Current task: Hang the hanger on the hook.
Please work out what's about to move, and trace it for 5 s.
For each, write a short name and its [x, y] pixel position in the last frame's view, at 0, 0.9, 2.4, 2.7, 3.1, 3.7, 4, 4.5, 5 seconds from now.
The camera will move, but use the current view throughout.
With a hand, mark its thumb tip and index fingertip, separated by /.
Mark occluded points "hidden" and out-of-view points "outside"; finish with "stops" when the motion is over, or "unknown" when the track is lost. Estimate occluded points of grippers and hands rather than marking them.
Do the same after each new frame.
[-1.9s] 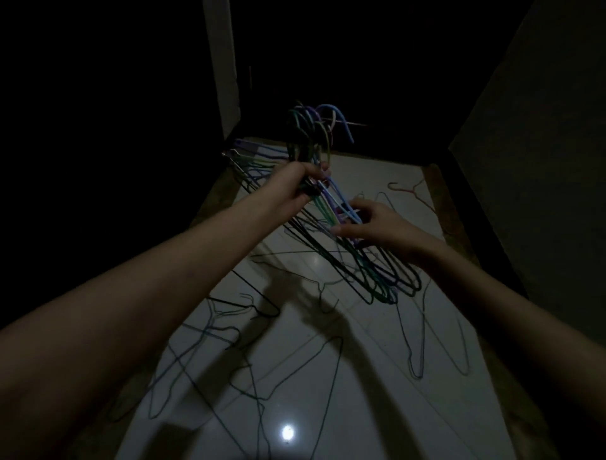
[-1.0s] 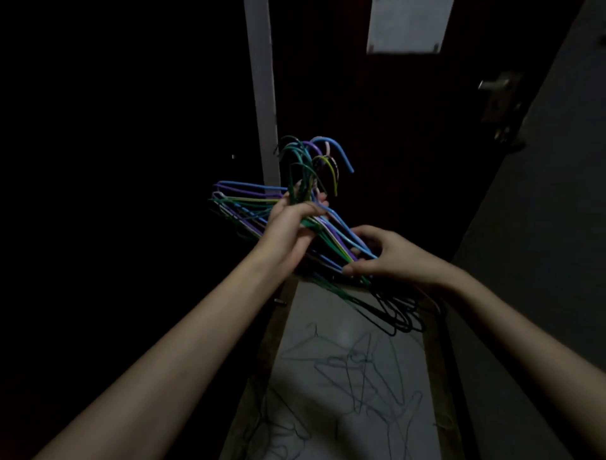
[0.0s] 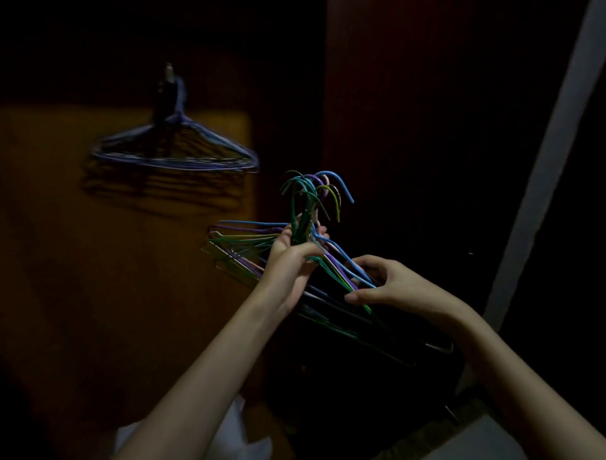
bunch of colored hangers: [308, 270] [135, 223] [156, 168] [154, 168] [153, 172] [153, 182] [145, 186] [148, 192] [147, 198]
pink hanger: hidden [170, 226] [195, 134] [190, 136] [188, 140] [184, 142] [179, 143] stops
thick blue hanger: [317, 258] [146, 212] [164, 157] [163, 159] [160, 163] [161, 172] [154, 176] [163, 185] [158, 186]
purple hanger: [311, 264] [140, 218] [159, 166] [157, 166] [155, 170] [155, 179] [148, 183] [152, 189] [152, 197]
left hand: [324, 253]/[315, 226] [146, 204]/[144, 184] [154, 140]/[146, 128] [153, 140]/[138, 132] [153, 145]/[130, 142] [155, 157]/[147, 146] [153, 164]/[142, 148] [156, 166]/[146, 151] [149, 171]/[145, 159]
right hand: [342, 297]/[339, 270] [198, 215]/[197, 211] [224, 127]/[221, 124] [219, 127]/[216, 126] [215, 132]/[215, 133] [210, 137]/[215, 127] [188, 160]/[185, 158] [188, 168]/[186, 169] [152, 157]/[146, 151]

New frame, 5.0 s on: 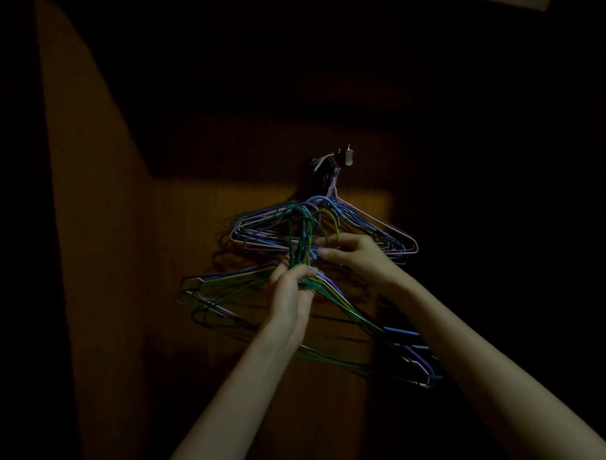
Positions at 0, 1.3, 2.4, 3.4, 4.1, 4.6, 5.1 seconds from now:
bunch of colored hangers: [305, 305] [274, 391] [305, 352] [302, 266] [293, 259] [297, 266] [302, 285]
thick blue hanger: [320, 289] [314, 349] [347, 330] [352, 227] [337, 226] [334, 228] [327, 227]
light blue hanger: hidden [277, 398] hidden [310, 264] [303, 256] [307, 263] [314, 280]
purple hanger: [311, 304] [277, 383] [312, 349] [308, 264] [299, 257] [303, 265] [308, 284]
left hand: [314, 271]/[308, 252] [291, 344]/[286, 315] [326, 305]/[321, 286] [318, 235]/[310, 224] [306, 229]/[290, 213] [311, 237]/[306, 224] [314, 255]/[298, 235]
right hand: [318, 251]/[314, 244] [321, 307]/[335, 302] [346, 282]/[351, 282] [380, 206]/[381, 206] [355, 208]/[358, 209] [356, 211]/[361, 201] [337, 259]/[337, 260]

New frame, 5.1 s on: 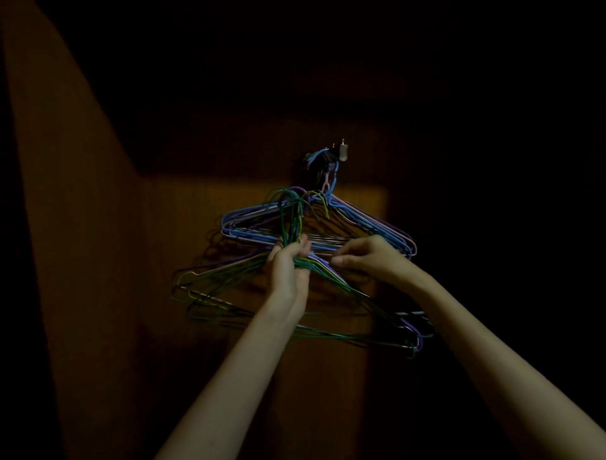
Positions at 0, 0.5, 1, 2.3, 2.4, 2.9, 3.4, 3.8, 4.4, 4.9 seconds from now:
bunch of colored hangers: [295, 287] [296, 294] [291, 275] [290, 269] [291, 269] [302, 278] [303, 282] [304, 271] [298, 264] [297, 261]
light blue hanger: [308, 283] [316, 261] [344, 227] [331, 228] [330, 228] stops
purple hanger: [301, 286] [304, 292] [299, 272] [297, 267] [298, 268] [313, 276] [324, 266] [342, 230] [342, 226] [331, 233]
left hand: [308, 256]/[290, 235] [307, 259]/[296, 238] [307, 242]/[293, 226] [300, 234]/[286, 215] [300, 237]/[285, 216] [313, 250]/[290, 224] [320, 253]/[301, 225] [319, 243]/[300, 214] [312, 238]/[293, 214] [311, 235]/[299, 211]
right hand: [331, 260]/[331, 261] [351, 251]/[351, 254] [378, 210]/[378, 216] [360, 212]/[361, 210] [360, 211]/[361, 207] [341, 260]/[341, 264] [366, 242]/[365, 247] [382, 212]/[384, 207] [386, 208]/[386, 206] [365, 211]/[364, 210]

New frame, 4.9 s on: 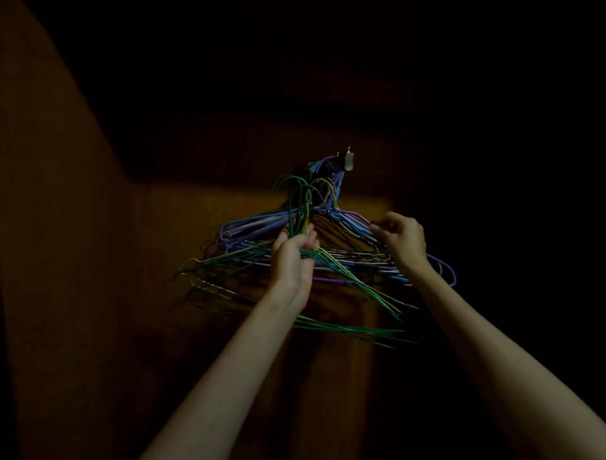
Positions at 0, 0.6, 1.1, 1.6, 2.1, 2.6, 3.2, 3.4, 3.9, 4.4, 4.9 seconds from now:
bunch of colored hangers: [297, 279] [297, 280] [304, 295] [308, 309] [315, 314] [314, 332] [297, 370] [288, 396] [277, 407] [314, 369] [315, 302]
thin white wire hanger: hidden hidden [310, 296] [323, 302] [335, 298] [340, 327] [334, 346] [329, 365] [335, 378] [360, 343] [355, 276]
yellow-green wire hanger: hidden hidden hidden hidden [324, 311] [323, 330] [310, 367] [302, 389] [292, 400] [325, 370] [326, 309]
left hand: [313, 250]/[300, 224] [310, 251]/[291, 225] [316, 272]/[302, 238] [328, 281]/[305, 247] [337, 282]/[311, 249] [335, 299]/[316, 268] [324, 321]/[308, 286] [317, 343]/[300, 299] [302, 351]/[293, 304] [339, 323]/[328, 290] [328, 259]/[324, 240]
right hand: [370, 224]/[370, 223] [369, 224]/[370, 224] [361, 254]/[359, 250] [359, 271]/[356, 274] [370, 267]/[366, 270] [340, 267]/[334, 259] [344, 275]/[348, 275] [340, 301]/[348, 296] [347, 303]/[354, 308] [370, 276]/[372, 281] [378, 238]/[380, 240]

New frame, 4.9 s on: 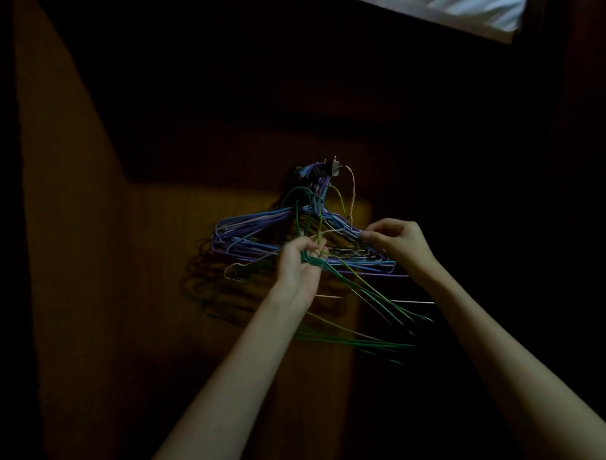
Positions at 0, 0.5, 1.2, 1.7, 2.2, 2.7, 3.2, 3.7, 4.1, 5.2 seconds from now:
bunch of colored hangers: [308, 286] [300, 253] [292, 256] [293, 264] [298, 291] [302, 317] [291, 329] [279, 372] [288, 404] [259, 412]
thin white wire hanger: [341, 264] [330, 238] [320, 237] [320, 237] [319, 246] stops
yellow-green wire hanger: [317, 292] [309, 254] [303, 257] [304, 266] [308, 294] [312, 298] [311, 301] [304, 340] [315, 361] [299, 374]
left hand: [318, 250]/[314, 235] [311, 220]/[313, 206] [302, 228]/[302, 219] [303, 236]/[302, 224] [309, 258]/[297, 240] [322, 287]/[311, 263] [309, 308]/[290, 260] [308, 342]/[283, 285] [321, 372]/[303, 303] [289, 376]/[279, 307]
right hand: [359, 233]/[361, 234] [346, 207]/[348, 211] [332, 214]/[336, 215] [342, 220]/[346, 214] [324, 266]/[322, 267] [315, 267]/[314, 263] [329, 267]/[330, 265] [323, 289]/[325, 287] [344, 298]/[345, 296] [313, 311]/[312, 312]

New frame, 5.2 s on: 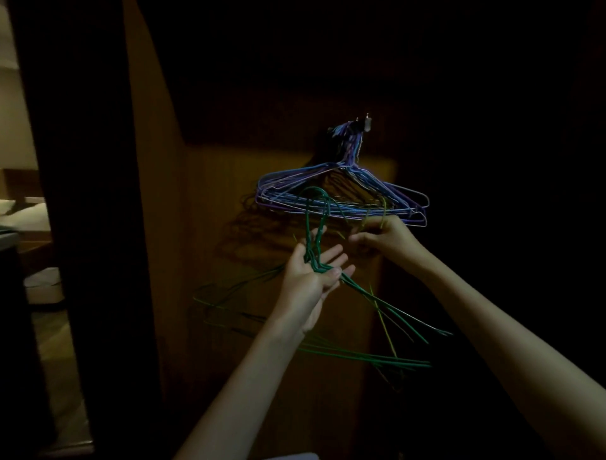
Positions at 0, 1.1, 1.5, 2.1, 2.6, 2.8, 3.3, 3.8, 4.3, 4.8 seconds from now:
bunch of colored hangers: [314, 299] [334, 263] [334, 215] [322, 205] [318, 210] [316, 214] [323, 225] [329, 227] [330, 229] [331, 224]
yellow-green wire hanger: [341, 280] [366, 256] [374, 208] [348, 194] [347, 196] [347, 197] [350, 192] stops
dark green wire hanger: hidden hidden hidden hidden hidden hidden [333, 224] [341, 222] [350, 209] [367, 189]
left hand: [336, 275]/[326, 230] [355, 245]/[342, 212] [352, 200]/[341, 173] [338, 189]/[323, 164] [334, 194]/[319, 169] [332, 196]/[311, 173] [342, 203]/[316, 180] [350, 204]/[334, 175] [351, 207]/[340, 179] [349, 202]/[339, 173]
right hand: [350, 238]/[349, 238] [369, 203]/[374, 210] [387, 176]/[389, 176] [362, 157]/[360, 159] [357, 165]/[359, 168] [361, 168]/[366, 161] [355, 209]/[356, 213] [367, 202]/[365, 208] [375, 194]/[373, 197] [399, 172]/[396, 173]

